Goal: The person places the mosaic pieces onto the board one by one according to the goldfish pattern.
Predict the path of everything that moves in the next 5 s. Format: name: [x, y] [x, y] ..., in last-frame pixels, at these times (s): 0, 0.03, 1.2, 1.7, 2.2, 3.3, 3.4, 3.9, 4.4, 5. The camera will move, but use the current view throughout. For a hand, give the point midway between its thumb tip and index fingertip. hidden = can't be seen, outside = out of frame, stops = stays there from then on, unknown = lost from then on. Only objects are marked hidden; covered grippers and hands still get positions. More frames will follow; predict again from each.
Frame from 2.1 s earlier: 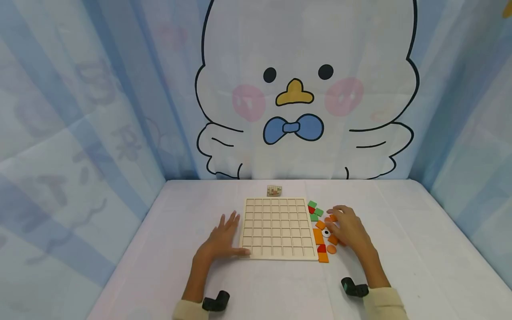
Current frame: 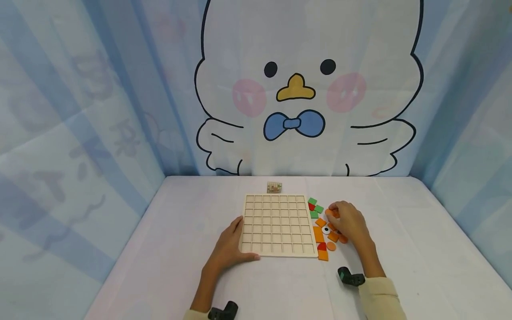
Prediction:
orange round mosaic piece: [330, 213] [329, 213] [272, 216] [256, 213] [250, 211] stops
right hand: [329, 212] [328, 212] [273, 215] [257, 211] [251, 209] [250, 209] [250, 209] [249, 210] [256, 208] [286, 199]

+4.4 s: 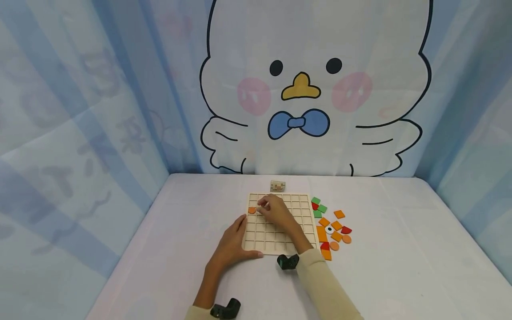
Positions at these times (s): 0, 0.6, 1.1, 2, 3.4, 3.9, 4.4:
orange round mosaic piece: [346, 239] [346, 239] [346, 239] [346, 239] [336, 233] [308, 228] [278, 228]
right hand: [260, 207] [289, 198] [318, 209] [344, 236] [334, 232] [308, 229] [279, 229]

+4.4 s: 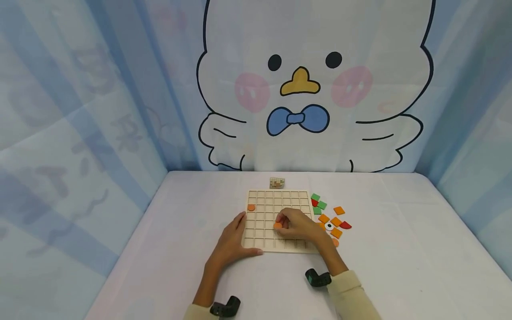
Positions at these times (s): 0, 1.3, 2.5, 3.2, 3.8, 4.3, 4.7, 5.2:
orange round mosaic piece: [278, 226] [251, 223] stops
right hand: [278, 226] [252, 222] [253, 222] [261, 221] [293, 217] [323, 227] [332, 247] [334, 245]

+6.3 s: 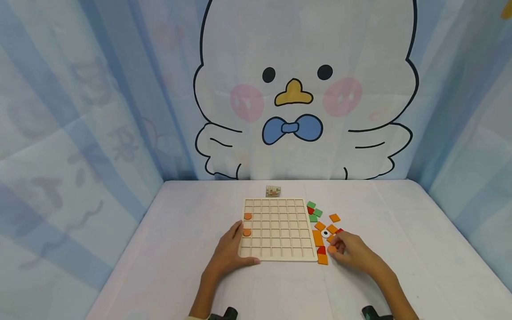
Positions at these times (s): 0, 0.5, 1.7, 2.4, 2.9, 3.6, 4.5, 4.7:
orange round mosaic piece: [332, 250] [328, 245] [275, 241] [255, 241] stops
right hand: [331, 249] [327, 244] [275, 240] [257, 240] [257, 240] [257, 241] [282, 235] [295, 232]

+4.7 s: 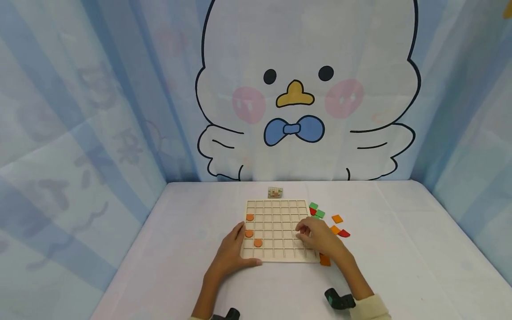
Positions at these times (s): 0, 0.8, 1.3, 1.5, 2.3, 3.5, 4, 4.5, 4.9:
red quarter-circle mosaic piece: [324, 251] [324, 251] [323, 251] [324, 249] [324, 249] [297, 232] [279, 224] [268, 218] [267, 217]
right hand: [298, 233] [322, 246] [323, 249] [323, 248] [324, 250] [297, 231] [279, 223] [269, 217] [268, 217]

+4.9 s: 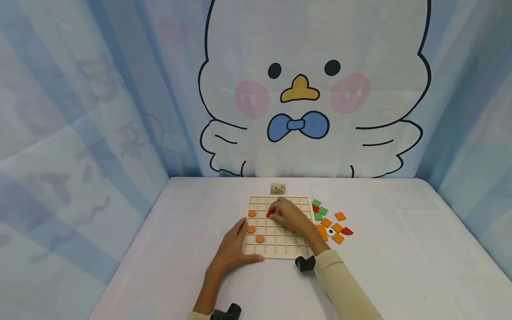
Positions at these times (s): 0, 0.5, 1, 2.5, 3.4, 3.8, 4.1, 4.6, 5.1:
right hand: [270, 213] [271, 213] [272, 213] [308, 214] [322, 226] stops

